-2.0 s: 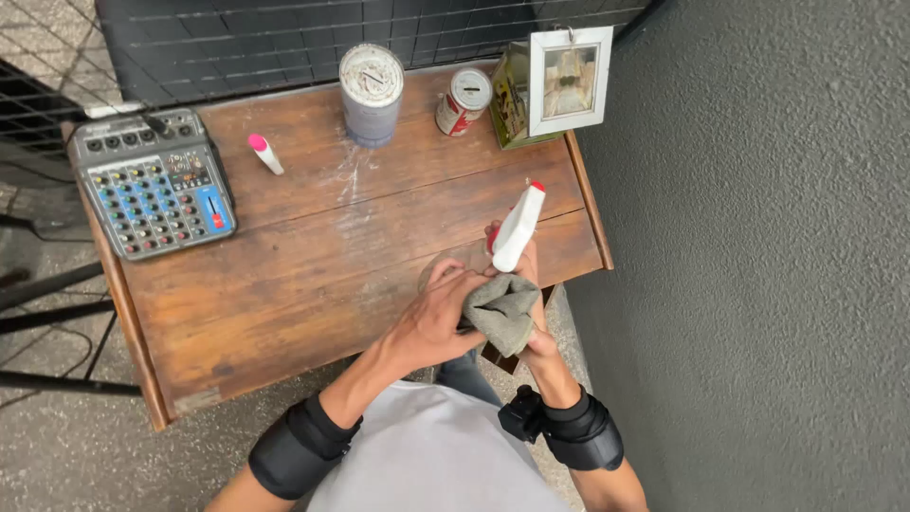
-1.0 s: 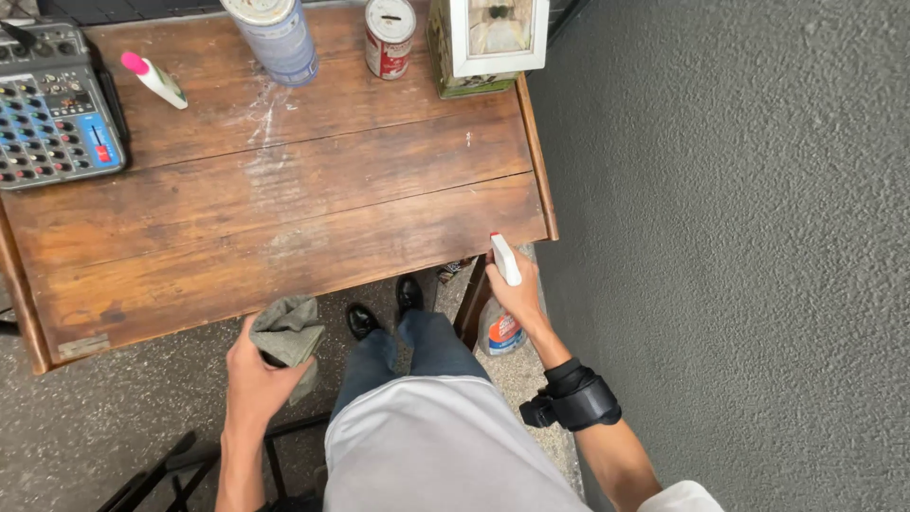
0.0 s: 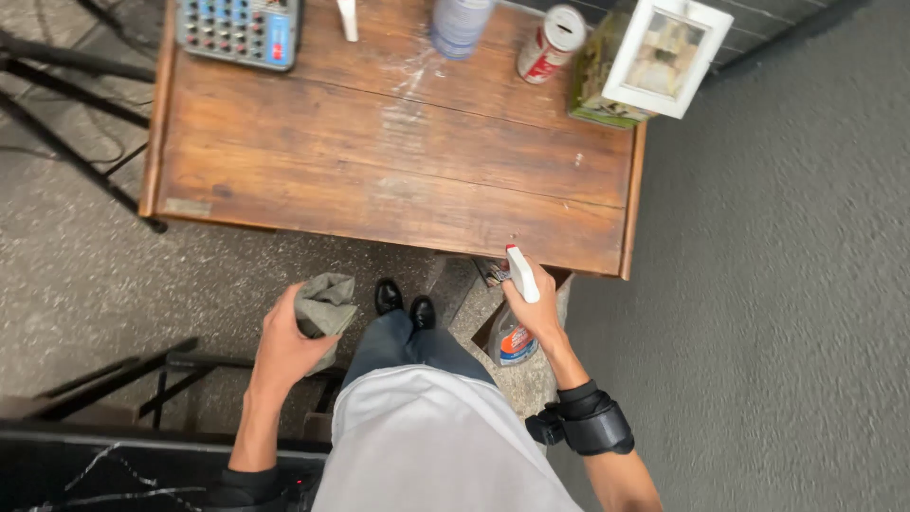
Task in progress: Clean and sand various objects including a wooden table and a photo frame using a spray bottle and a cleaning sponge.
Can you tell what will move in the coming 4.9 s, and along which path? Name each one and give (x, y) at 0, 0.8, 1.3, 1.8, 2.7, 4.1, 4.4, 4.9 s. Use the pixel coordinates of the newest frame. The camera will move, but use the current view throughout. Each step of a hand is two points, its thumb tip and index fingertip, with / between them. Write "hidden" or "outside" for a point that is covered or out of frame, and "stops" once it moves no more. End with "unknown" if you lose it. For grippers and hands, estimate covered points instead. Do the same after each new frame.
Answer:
spray bottle with white and red trigger head: (518, 310) (382, 297) (260, 283) (232, 264) (324, 197) (94, 275) (48, 295) (84, 278)
grey-green cleaning cloth: (326, 309) (196, 342) (109, 332) (122, 302) (307, 256) (99, 327) (56, 348) (89, 332)
small white bottle with pink cap: (347, 17) (347, 17) (347, 17) (347, 17) (347, 17) (201, 98) (179, 106) (172, 101)
left hand: (341, 328)/(318, 283) (215, 364)/(177, 322) (125, 355)/(90, 311) (136, 328)/(121, 273) (318, 250)/(305, 198) (109, 306)/(68, 267) (68, 328)/(25, 290) (97, 314)/(65, 273)
right hand: (508, 280)/(508, 262) (357, 275)/(357, 264) (231, 262)/(233, 246) (199, 246)/(225, 212) (295, 219)/(306, 156) (213, 109)/(220, 94) (196, 120)/(208, 110) (235, 125)/(235, 89)

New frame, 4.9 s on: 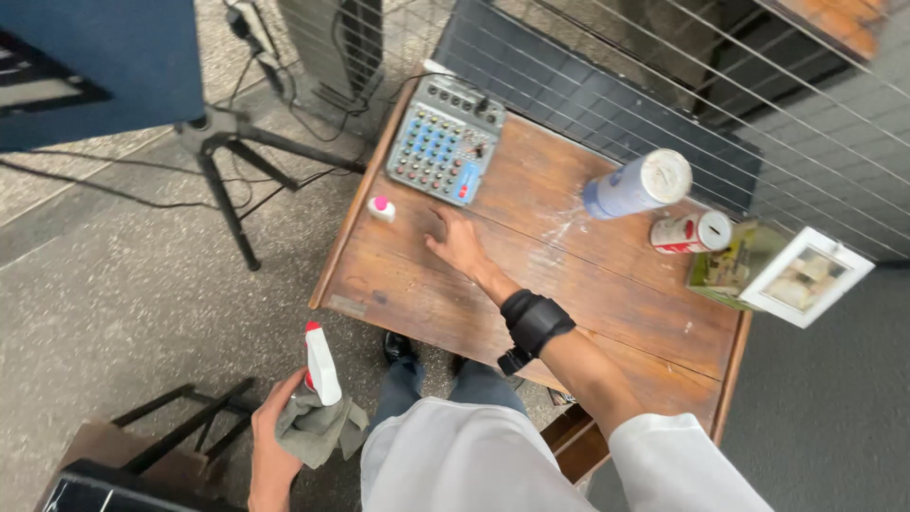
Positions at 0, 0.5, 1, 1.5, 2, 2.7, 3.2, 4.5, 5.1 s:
spray bottle with white and red trigger head: (320, 374) (452, 345) (465, 358) (407, 362) (473, 343) (640, 336) (549, 376) (478, 428) (403, 478)
grey-green cleaning cloth: (320, 427) (443, 396) (454, 408) (393, 413) (448, 381) (619, 366) (540, 420) (479, 483) outside
tall blue canister with slotted lid: (637, 185) (653, 188) (605, 192) (440, 223) (455, 232) stops
red and white coin can: (690, 233) (690, 233) (690, 233) (690, 233) (690, 233) (702, 244) (531, 265) (457, 302) (365, 281)
left hand: (326, 410)/(307, 367) (450, 381)/(442, 333) (459, 395)/(452, 349) (400, 399)/(390, 352) (454, 372)/(466, 328) (624, 361)/(633, 320) (545, 411)/(532, 366) (484, 464)/(466, 418) (421, 508)/(386, 473)
right hand: (428, 237)/(434, 207) (645, 200)/(716, 166) (606, 213)/(657, 166) (443, 251)/(467, 187) (548, 286)/(583, 251) (693, 246)/(736, 238) (538, 289)/(555, 242) (467, 331)/(469, 274) (368, 305)/(369, 257)

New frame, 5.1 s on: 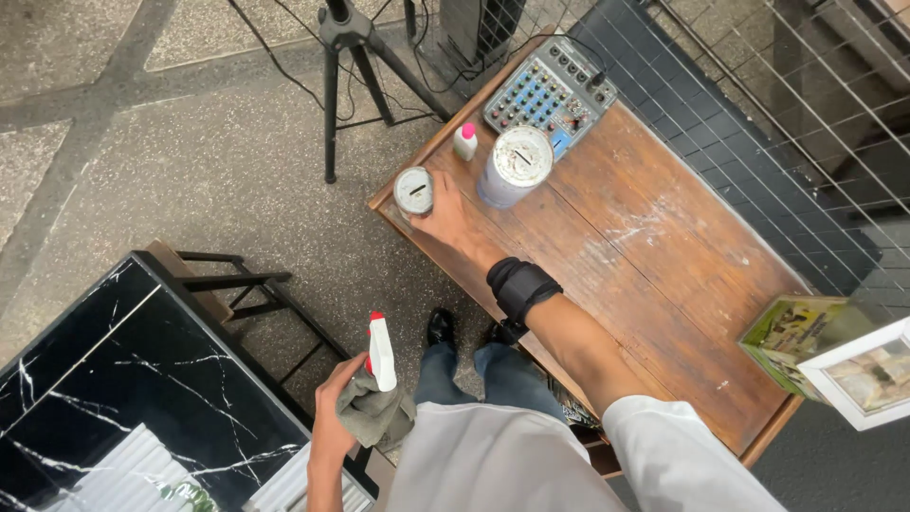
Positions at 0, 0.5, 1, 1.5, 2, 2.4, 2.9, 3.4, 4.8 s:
spray bottle with white and red trigger head: (380, 361) (454, 336) (581, 329) (822, 350) (855, 374) (874, 372) (714, 344) (483, 269) (592, 321)
grey-green cleaning cloth: (374, 412) (427, 375) (549, 361) (806, 367) (847, 391) (855, 392) (695, 374) (471, 296) (545, 359)
white-framed glass donation box: (842, 363) (842, 363) (841, 369) (853, 374) (864, 386) (873, 385) (734, 349) (533, 291) (511, 270)
left hand: (384, 394)/(367, 350) (436, 367)/(447, 323) (567, 360)/(580, 319) (837, 380)/(839, 338) (881, 406)/(873, 365) (889, 406)/(879, 359) (732, 389)/(724, 322) (497, 306)/(504, 239) (567, 365)/(589, 312)
right hand: (410, 211)/(427, 170) (579, 292)/(606, 271) (867, 381)/outside (893, 409)/(883, 403) (904, 417)/(896, 415) (907, 425)/(902, 424) (764, 385)/(760, 388) (573, 317)/(574, 322) (581, 356)/(627, 297)

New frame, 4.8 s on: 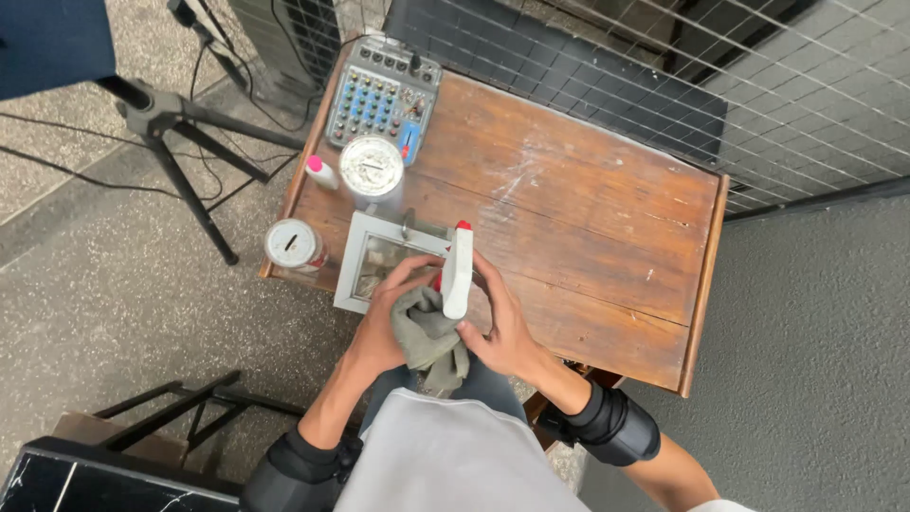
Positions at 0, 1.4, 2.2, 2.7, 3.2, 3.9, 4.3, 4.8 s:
spray bottle with white and red trigger head: (454, 284) (578, 254) (642, 253) (675, 268) (710, 299) (727, 323) (669, 346) (583, 366)
grey-green cleaning cloth: (429, 337) (554, 309) (593, 300) (615, 311) (637, 329) (651, 347) (605, 376) (539, 398)
left hand: (451, 332)/(448, 278) (554, 289)/(539, 271) (597, 285)/(587, 266) (624, 295)/(620, 276) (650, 316)/(647, 303) (665, 335)/(664, 319) (616, 361)/(617, 345) (543, 381)/(539, 353)
right hand: (456, 319)/(473, 249) (563, 247)/(558, 227) (626, 243)/(627, 227) (661, 256)/(667, 240) (699, 285)/(703, 274) (717, 308)/(723, 295) (656, 333)/(662, 315) (567, 358)/(570, 336)

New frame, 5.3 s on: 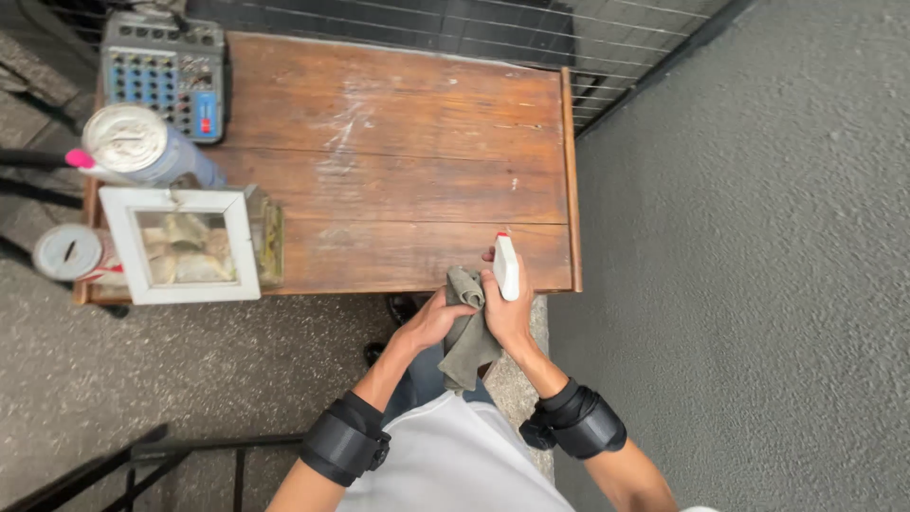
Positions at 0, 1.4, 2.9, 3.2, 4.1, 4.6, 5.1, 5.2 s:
spray bottle with white and red trigger head: (505, 280) (465, 273) (300, 359) outside outside outside outside outside
grey-green cleaning cloth: (466, 326) (441, 330) (292, 468) outside outside outside outside outside
left hand: (474, 308)/(479, 286) (443, 310)/(444, 286) (295, 466)/(242, 440) outside outside outside outside outside
right hand: (488, 272)/(496, 247) (442, 275)/(441, 253) (260, 433)/(230, 397) outside outside outside outside outside

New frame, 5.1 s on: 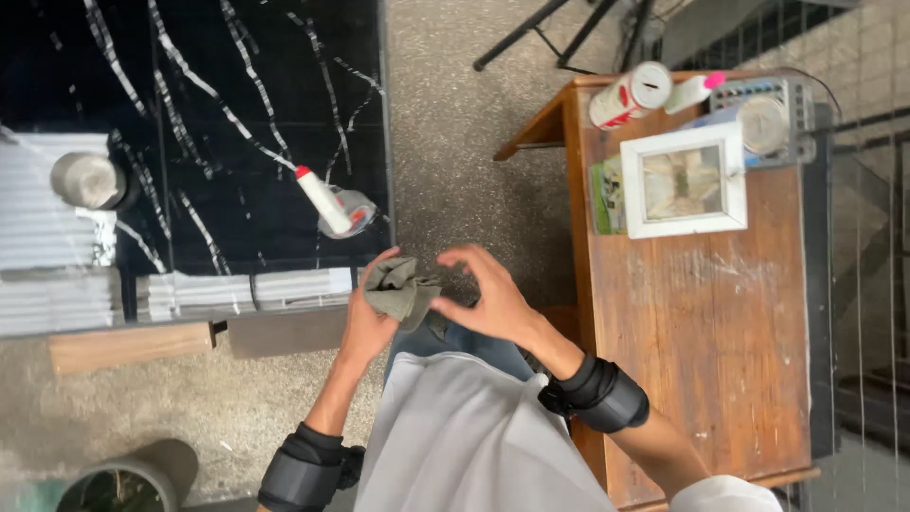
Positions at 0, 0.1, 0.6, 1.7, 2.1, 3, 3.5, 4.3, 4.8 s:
grey-green cleaning cloth: (398, 290) (462, 287) (694, 363) (652, 408) (644, 403) (682, 432) (644, 430) (602, 361) (583, 360)
left hand: (409, 292)/(404, 256) (456, 297)/(462, 245) (674, 382)/(705, 301) (626, 377)/(630, 377) (649, 370)/(656, 363) (653, 390)/(678, 408) (622, 402)/(635, 411) (584, 327)/(594, 343) (566, 317)/(571, 326)
right hand: (437, 302)/(443, 255) (466, 324)/(478, 268) (703, 391)/(720, 379) (654, 451)/(649, 445) (656, 433)/(661, 434) (689, 475)/(708, 452) (636, 477)/(660, 452) (579, 397)/(606, 384) (595, 404)/(602, 372)

